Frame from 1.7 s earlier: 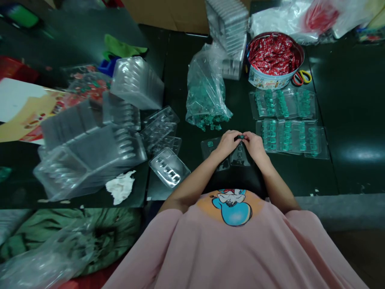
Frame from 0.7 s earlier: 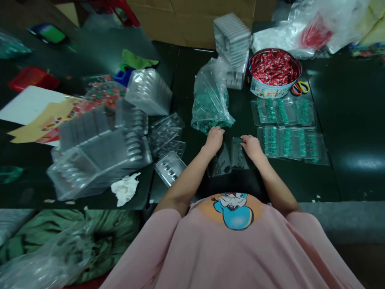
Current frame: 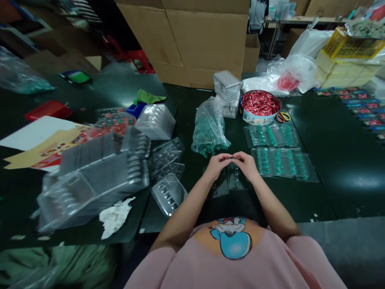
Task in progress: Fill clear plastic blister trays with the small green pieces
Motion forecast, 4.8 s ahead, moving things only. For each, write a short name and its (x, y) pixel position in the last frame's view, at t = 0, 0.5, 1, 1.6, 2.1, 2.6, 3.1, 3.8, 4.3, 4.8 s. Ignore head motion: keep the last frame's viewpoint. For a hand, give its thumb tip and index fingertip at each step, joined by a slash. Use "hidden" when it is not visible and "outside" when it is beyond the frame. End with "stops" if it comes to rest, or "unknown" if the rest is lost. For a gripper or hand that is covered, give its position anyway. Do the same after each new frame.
small green plastic piece: (232, 158) (224, 162) (220, 162) (203, 167) (227, 165) (238, 174) (239, 166) (240, 168) (237, 168) hidden
small green plastic piece: hidden hidden hidden hidden hidden hidden hidden hidden (219, 153) (236, 164)
left hand: (233, 161)/(232, 157) (223, 162)/(221, 161) (223, 162)/(221, 160) (205, 164)/(205, 161) (227, 167)/(226, 161) (236, 174)/(236, 171) (235, 166)/(239, 165) (237, 168)/(241, 166) (219, 157)/(221, 152) (235, 168)/(237, 163)
right hand: (232, 160)/(232, 158) (225, 160)/(226, 161) (233, 148)/(230, 149) (162, 132)/(166, 134) (229, 165)/(230, 165) (242, 176)/(245, 176) (243, 167)/(240, 168) (243, 167)/(239, 167) (240, 163)/(239, 162) (236, 166)/(238, 163)

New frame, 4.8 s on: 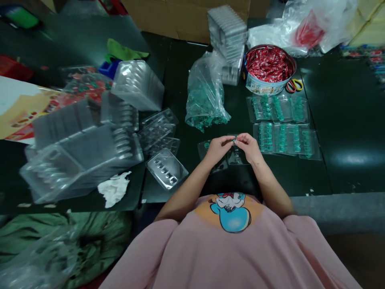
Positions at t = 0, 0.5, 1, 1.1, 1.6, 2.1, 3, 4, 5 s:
left hand: (234, 143)/(236, 139) (235, 149)/(233, 142) (229, 142)/(227, 134) (230, 142)/(228, 134) (232, 144)/(229, 135) (238, 142)/(237, 136) (237, 149)/(240, 147) (227, 144)/(224, 144) (67, 80)/(77, 84)
right hand: (234, 142)/(237, 139) (234, 145)/(234, 139) (236, 135)/(236, 137) (235, 136)/(235, 135) (233, 141)/(236, 137) (239, 139)/(243, 135) (242, 145)/(240, 143) (227, 144)/(225, 145) (220, 140)/(216, 140)

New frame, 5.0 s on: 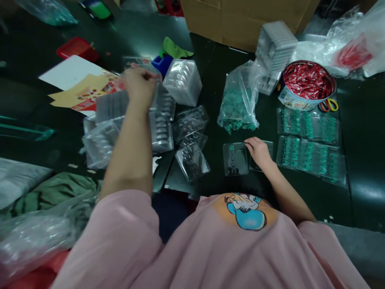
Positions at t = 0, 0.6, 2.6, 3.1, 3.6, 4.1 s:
small green plastic piece: hidden (237, 130) (271, 154) (268, 161) (268, 157) (264, 159)
left hand: (142, 70)/(145, 73) (234, 137)/(236, 131) (147, 60)/(143, 60) (267, 161)/(266, 158) (264, 159)/(264, 153) (261, 158)/(263, 157)
right hand: (247, 144)/(243, 143) (237, 133)/(236, 128) (270, 154)/(272, 153) (270, 161)/(272, 163) (266, 156)/(270, 158) (270, 157)/(271, 158)

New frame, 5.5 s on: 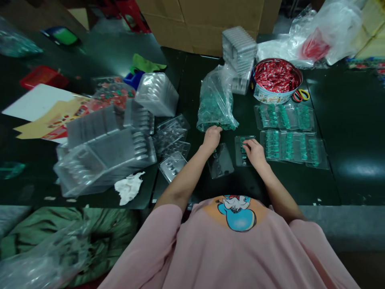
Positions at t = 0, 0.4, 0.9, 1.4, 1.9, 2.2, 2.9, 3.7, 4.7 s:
small green plastic piece: (220, 129) (238, 143) (239, 144) (247, 143) (245, 147) (243, 153) (245, 160) (247, 157) hidden
left hand: (218, 134)/(224, 132) (237, 144)/(237, 140) (237, 146)/(238, 142) (230, 144)/(231, 138) (165, 113)/(168, 112) (241, 149)/(240, 152) (245, 161)/(245, 159) (249, 165)/(251, 166) (209, 138)/(210, 132)
right hand: (245, 146)/(242, 144) (240, 145)/(238, 143) (240, 146)/(240, 144) (247, 145)/(248, 144) (244, 149)/(244, 145) (245, 155)/(245, 152) (262, 151)/(261, 150) (250, 156)/(248, 156) (214, 132)/(211, 132)

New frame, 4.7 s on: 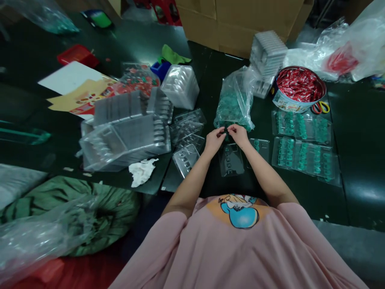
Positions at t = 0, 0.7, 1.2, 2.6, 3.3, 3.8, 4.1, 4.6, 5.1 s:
small green plastic piece: (226, 131) (229, 133) (226, 138) (231, 140) (231, 142) (232, 142) (232, 142) (232, 145) (230, 146)
left hand: (224, 135)/(225, 130) (229, 137)/(227, 134) (226, 137)/(225, 135) (230, 141)/(230, 140) (231, 144)/(230, 144) (227, 141)/(228, 142) (229, 144)/(230, 145) (233, 141)/(231, 142) (230, 148)/(228, 142)
right hand: (229, 131)/(226, 130) (230, 132)/(231, 129) (228, 139)/(227, 136) (231, 142)/(232, 139) (232, 143)/(234, 141) (236, 141)/(237, 140) (232, 145)/(232, 141) (234, 143)/(232, 144) (228, 148)/(231, 147)

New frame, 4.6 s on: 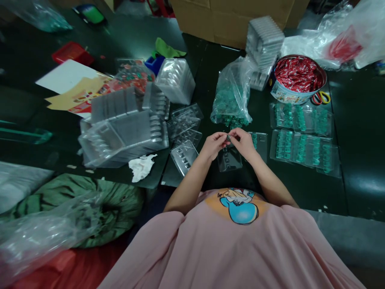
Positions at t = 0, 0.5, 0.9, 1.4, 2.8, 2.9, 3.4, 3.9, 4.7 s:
clear plastic blister tray: (230, 156) (230, 156) (229, 155) (231, 155) (232, 149) stops
small green plastic piece: (228, 138) (227, 139) (226, 152) (227, 149) hidden hidden hidden hidden hidden
small green plastic piece: hidden hidden hidden hidden (240, 126) (237, 126) (229, 135) (229, 147) hidden
left hand: (229, 134)/(228, 136) (226, 141)/(225, 136) (224, 155)/(225, 152) (226, 150)/(228, 148) (228, 140)/(230, 137) (227, 137)/(228, 132) (227, 138)/(227, 131) (227, 150)/(229, 147) (230, 149)/(233, 146)
right hand: (230, 137)/(229, 137) (224, 141)/(228, 140) (235, 140)/(237, 140) (237, 139)/(239, 139) (239, 128)/(238, 125) (237, 128)/(239, 126) (230, 139)/(229, 137) (237, 139)/(236, 139) (237, 130)/(234, 127)

